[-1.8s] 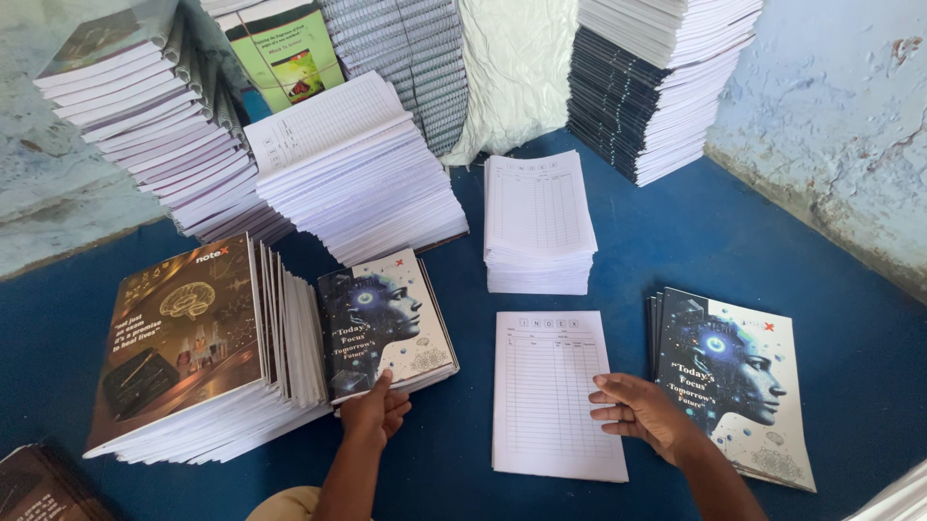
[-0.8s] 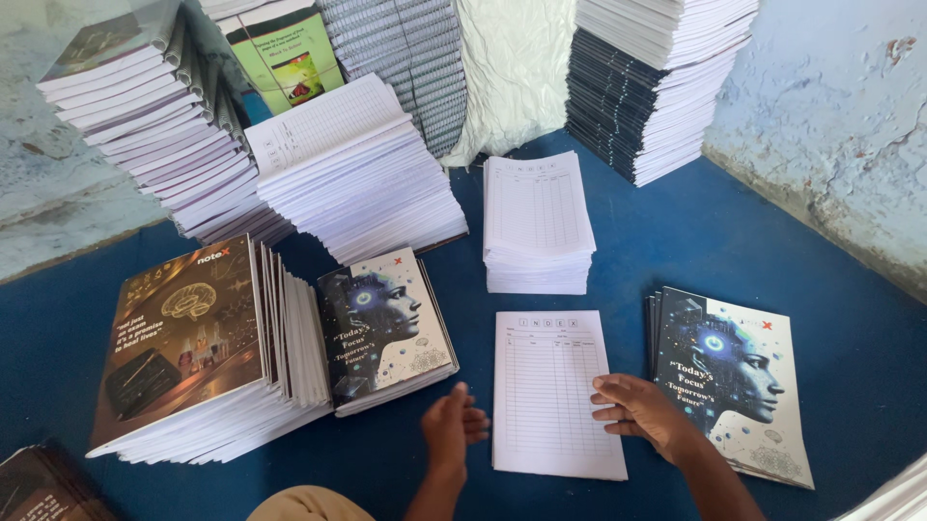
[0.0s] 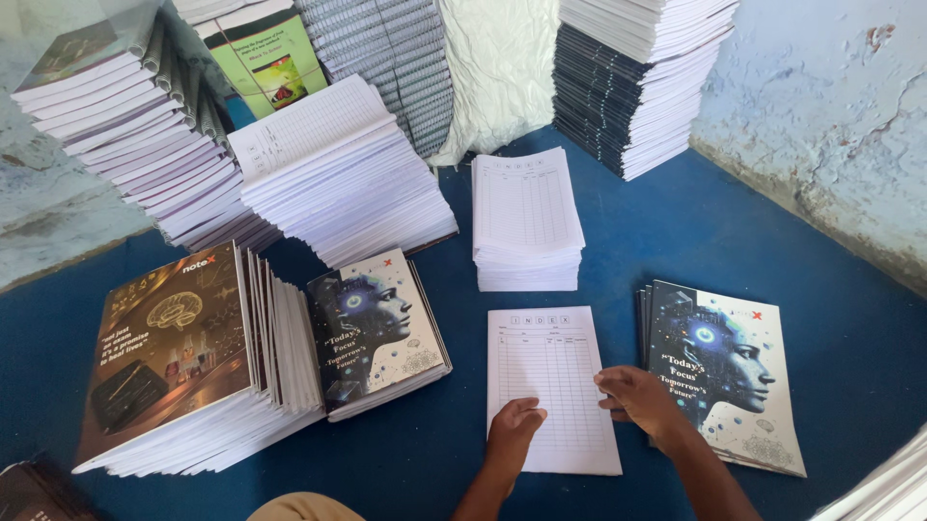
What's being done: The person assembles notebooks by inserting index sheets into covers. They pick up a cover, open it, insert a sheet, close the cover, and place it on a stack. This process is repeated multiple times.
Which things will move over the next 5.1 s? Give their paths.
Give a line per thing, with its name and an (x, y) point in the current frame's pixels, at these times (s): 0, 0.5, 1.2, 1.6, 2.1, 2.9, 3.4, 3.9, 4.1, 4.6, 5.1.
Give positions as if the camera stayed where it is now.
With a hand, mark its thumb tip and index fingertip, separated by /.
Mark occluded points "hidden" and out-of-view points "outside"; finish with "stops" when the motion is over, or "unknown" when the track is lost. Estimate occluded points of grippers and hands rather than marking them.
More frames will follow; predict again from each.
notebook cover with blue robot face: (721, 376) (721, 376) (725, 372) (721, 371) (707, 370) (666, 368) (659, 367) (657, 366) stops
left hand: (544, 411)/(540, 403) (542, 412)/(539, 405) (541, 413)/(540, 405) (541, 412)/(540, 405) (545, 411)/(542, 403) (565, 413)/(566, 404) (593, 418)/(615, 428) (600, 423)/(608, 416) (596, 427)/(600, 418) (589, 426)/(593, 416) (585, 424)/(589, 416)
right hand: (599, 377)/(600, 381) (622, 367)/(633, 360) (625, 402)/(677, 380) (635, 413)/(669, 390) (630, 410)/(656, 395) (602, 421)/(621, 406) (598, 417)/(621, 394) (607, 406)/(625, 393) (613, 403)/(630, 390) (648, 396)/(676, 391) (672, 388)/(706, 388)

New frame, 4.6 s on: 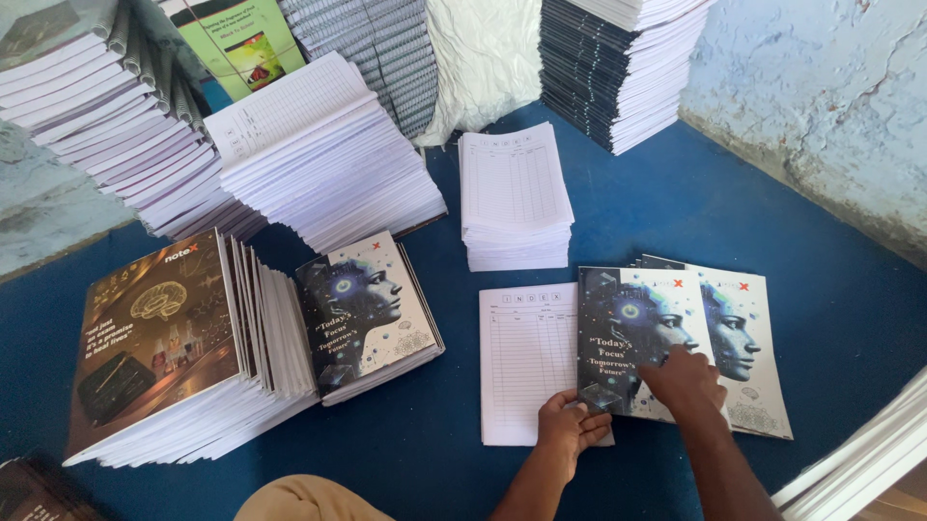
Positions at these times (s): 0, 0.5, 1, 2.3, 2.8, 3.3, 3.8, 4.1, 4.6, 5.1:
notebook cover with blue robot face: (646, 346) (641, 345) (641, 337) (631, 332) (612, 331) (595, 335) (587, 339) (580, 341) (577, 346) (577, 349)
left hand: (581, 406)/(584, 396) (577, 405)/(581, 396) (582, 408)/(584, 396) (616, 415)/(589, 416) (600, 403)/(595, 421) (573, 402)/(585, 433) (565, 408)/(579, 431) (556, 409)/(575, 433) (551, 415)/(574, 436) (549, 417)/(557, 444)
right hand: (639, 374)/(666, 368) (662, 365)/(696, 365) (683, 346)/(719, 333) (664, 316)/(665, 304) (628, 319)/(623, 311) (599, 336)/(610, 328) (585, 377)/(605, 347) (583, 391)/(605, 347) (587, 404)/(598, 353) (590, 411)/(596, 359)

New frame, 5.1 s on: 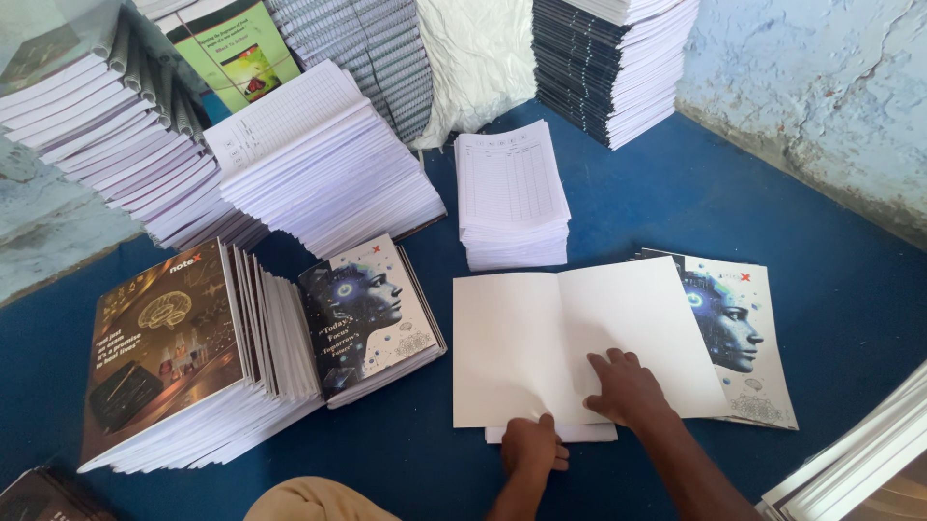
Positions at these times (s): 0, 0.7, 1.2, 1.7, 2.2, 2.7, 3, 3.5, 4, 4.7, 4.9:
left hand: (548, 414)/(557, 441) (544, 407)/(541, 365) (543, 409)/(542, 366) (547, 411)/(542, 364) (543, 410)/(542, 366) (537, 408)/(540, 365) (534, 410)/(537, 367) (533, 411)/(534, 367) (524, 400)/(528, 371) (499, 299)/(489, 299) (469, 253)/(466, 260)
right hand: (590, 407)/(595, 355) (588, 406)/(589, 355) (590, 406)/(580, 357) (581, 408)/(564, 359) (579, 410)/(562, 361) (573, 411)/(561, 360) stops

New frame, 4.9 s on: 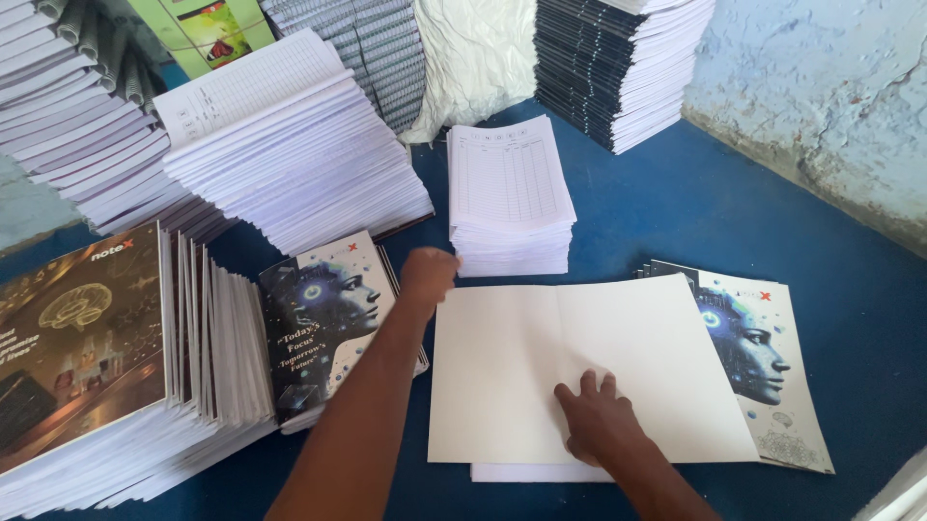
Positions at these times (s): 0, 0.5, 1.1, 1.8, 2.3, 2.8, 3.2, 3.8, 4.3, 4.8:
bundle of white index sheets: (508, 175) (507, 176) (507, 181) (510, 212) (514, 224) (535, 250) (553, 292) (559, 309) (578, 318) (584, 322)
left hand: (462, 258)/(458, 267) (454, 210)/(447, 219) (453, 222)/(450, 224) (486, 263)/(483, 262) (497, 277)/(492, 262) (511, 319)/(511, 305) (524, 367)/(523, 353) (532, 388)/(532, 373) (541, 396)/(540, 380) (550, 404)/(550, 388)
right hand: (578, 441)/(561, 391) (562, 439)/(560, 388) (560, 439)/(564, 397) (562, 438)/(567, 400) (562, 446)/(563, 400) (559, 445)/(564, 401) (563, 442)/(566, 385) (619, 363)/(620, 354) (664, 291)/(633, 321) (619, 343)/(626, 325)

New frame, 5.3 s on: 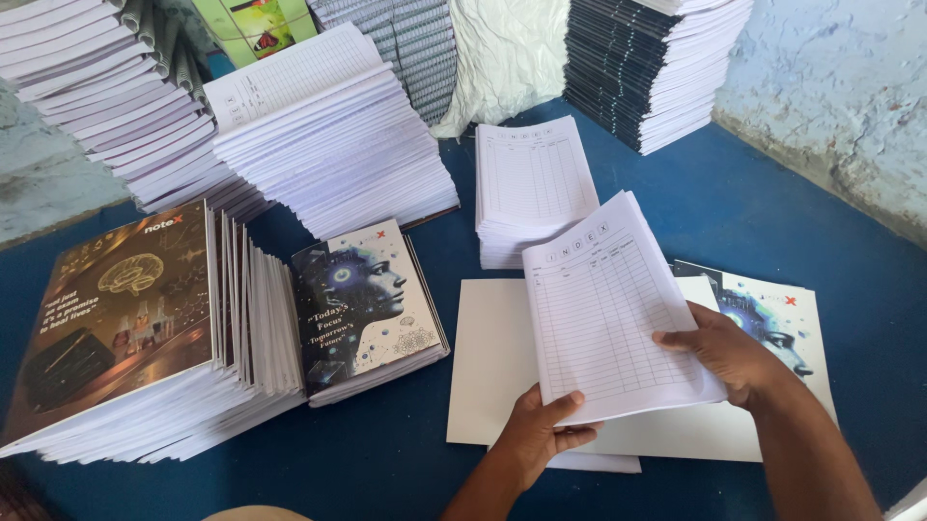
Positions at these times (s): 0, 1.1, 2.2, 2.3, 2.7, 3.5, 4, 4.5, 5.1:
notebook cover with blue robot face: (597, 366) (596, 368) (586, 369) (582, 370) (574, 371) (569, 362) (565, 363) (578, 360) (571, 354)
bundle of white index sheets: (616, 313) (647, 325) (646, 345) (641, 346) (634, 345) (622, 342) (613, 345) (617, 344) (604, 348)
left hand: (582, 391)/(580, 386) (481, 401)/(444, 385) (478, 369)/(459, 340) (475, 370)/(455, 340) (472, 375)/(453, 347) (490, 367)/(472, 337) (511, 364)/(506, 329) (536, 352)/(547, 348) (533, 355)/(535, 358)
right hand: (654, 335)/(656, 314) (684, 349)/(683, 330) (681, 373)/(684, 354) (675, 372)/(681, 353) (664, 370)/(671, 349) (658, 372)/(667, 351) (646, 372)/(653, 349) (643, 371)/(650, 351) (634, 376)/(644, 353)

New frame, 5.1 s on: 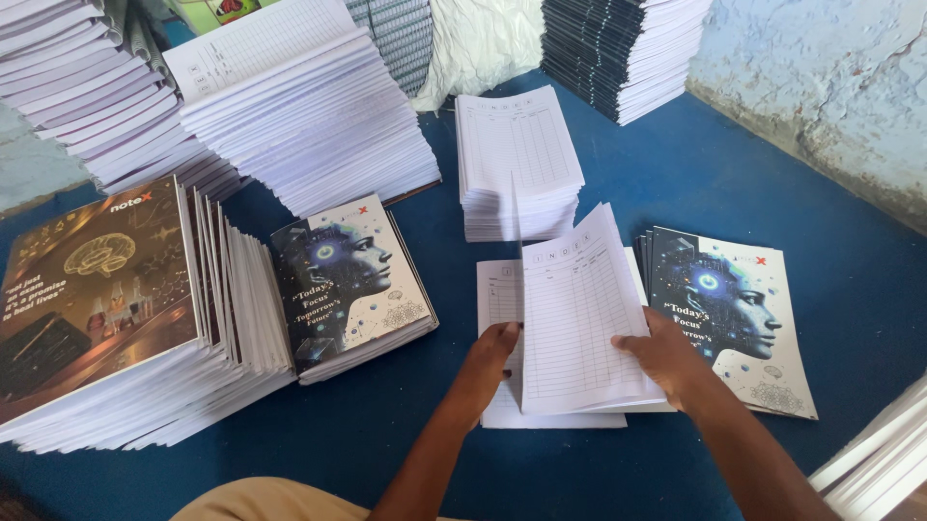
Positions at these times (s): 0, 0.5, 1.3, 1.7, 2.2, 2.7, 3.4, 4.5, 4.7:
notebook cover with blue robot face: (553, 321) (559, 314) (568, 312) (571, 316) (573, 319) (572, 321) (558, 327) (576, 290) (577, 293)
bundle of white index sheets: (585, 316) (600, 314) (572, 322) (574, 326) (573, 326) (573, 327) (560, 330) (575, 279) (575, 282)
left hand: (516, 325)/(517, 329) (512, 333)/(514, 327) (512, 365)/(515, 339) (512, 374)/(517, 343) (515, 383)/(523, 352) (507, 350)/(494, 328) (511, 343)/(504, 324) (519, 334)/(518, 309) (519, 335)/(521, 310)
right hand: (615, 341)/(624, 319) (602, 347)/(607, 328) (611, 332)/(600, 332) (644, 294)/(610, 330) (614, 333)/(611, 340) (617, 335)/(614, 331) (605, 337)/(600, 334) (611, 317)/(610, 313) (607, 321)/(610, 317)

